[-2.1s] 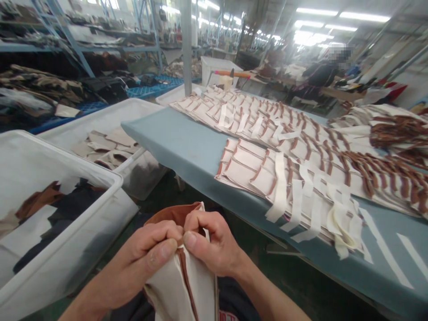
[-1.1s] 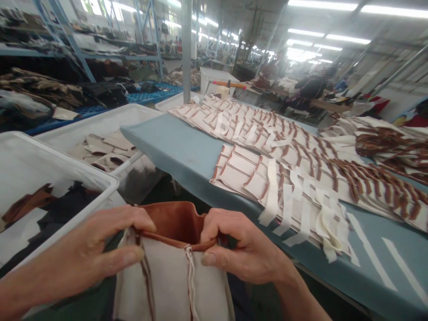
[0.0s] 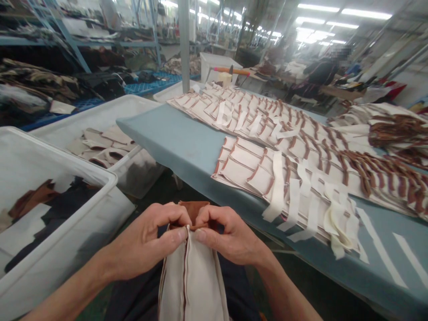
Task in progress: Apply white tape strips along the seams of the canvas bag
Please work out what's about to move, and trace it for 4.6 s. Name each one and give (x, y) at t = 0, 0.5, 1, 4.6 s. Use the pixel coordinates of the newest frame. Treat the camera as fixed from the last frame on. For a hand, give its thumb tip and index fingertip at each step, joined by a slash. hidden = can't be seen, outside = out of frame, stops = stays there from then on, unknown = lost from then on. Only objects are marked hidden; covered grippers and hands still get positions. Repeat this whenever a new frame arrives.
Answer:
cream canvas bag with brown lining: (192, 272) (189, 279) (182, 284) (175, 297)
left hand: (186, 229)/(182, 244) (185, 240)/(182, 255) (182, 239)/(175, 257) unknown
right hand: (187, 236)/(204, 239) (190, 244)/(191, 248) (184, 232)/(187, 250) (187, 259)/(189, 263)

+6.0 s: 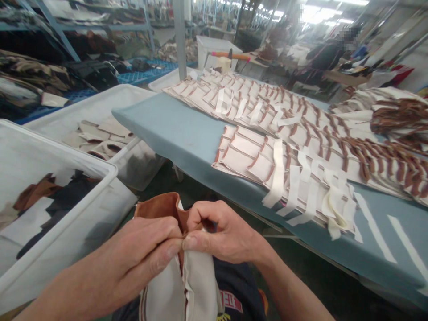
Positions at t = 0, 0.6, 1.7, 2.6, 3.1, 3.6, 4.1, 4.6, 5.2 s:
cream canvas bag with brown lining: (179, 272) (183, 269) (187, 258) (221, 253) (222, 253) (209, 256) (199, 258) (196, 262) (200, 263)
left hand: (176, 237)/(170, 262) (184, 245)/(164, 274) unknown
right hand: (167, 256)/(197, 240) (172, 269)/(200, 243) (207, 217)/(214, 215) (205, 221)/(214, 219) (203, 216)/(215, 218) (194, 229)/(211, 224) (196, 229)/(206, 229) (192, 228)/(203, 229) (195, 227)/(203, 232)

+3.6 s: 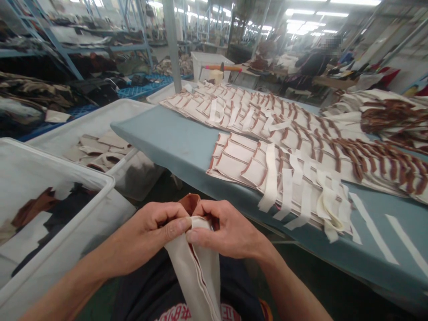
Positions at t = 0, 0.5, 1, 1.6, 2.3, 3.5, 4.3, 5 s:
cream canvas bag with brown lining: (197, 263) (189, 266) (187, 270) (190, 271) (183, 267) (177, 270) (177, 268) (174, 268)
left hand: (191, 220)/(180, 242) (182, 228)/(180, 245) (177, 230)/(173, 242) (172, 229)/(172, 242) (166, 233)/(181, 238) (175, 228)/(157, 257) (176, 232)/(158, 258) (167, 237)/(159, 266)
right hand: (183, 236)/(200, 231) (186, 237)/(197, 237) (183, 236)/(193, 237) (186, 235)/(194, 239) (167, 247)/(189, 240) (174, 241)/(182, 253) (173, 239)/(185, 247) (162, 232)/(189, 242)

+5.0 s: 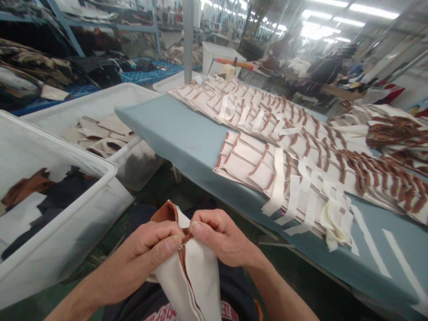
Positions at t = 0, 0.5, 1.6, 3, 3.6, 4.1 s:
cream canvas bag with brown lining: (189, 269) (190, 270) (199, 263) (206, 273) (203, 263) (200, 267)
left hand: (182, 236)/(169, 264) (183, 242)/(165, 257) (191, 231)/(176, 248) (197, 242)/(183, 265) (197, 223)/(180, 254) (194, 230)/(174, 250)
right hand: (182, 232)/(203, 242) (178, 230)/(202, 240) (186, 199)/(188, 227) (182, 221)/(197, 240) (199, 198)/(202, 225) (199, 201)/(204, 228)

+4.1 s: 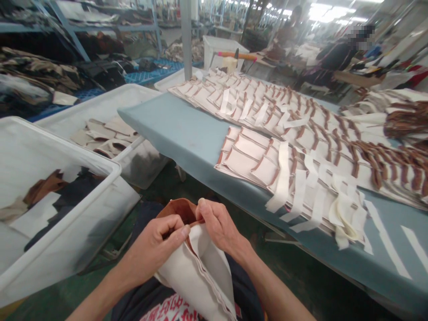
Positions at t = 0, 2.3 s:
cream canvas bag with brown lining: (197, 263) (172, 248)
left hand: (192, 227)/(173, 246) (182, 282)/(161, 309)
right hand: (197, 198)/(203, 225) (187, 221)/(192, 241)

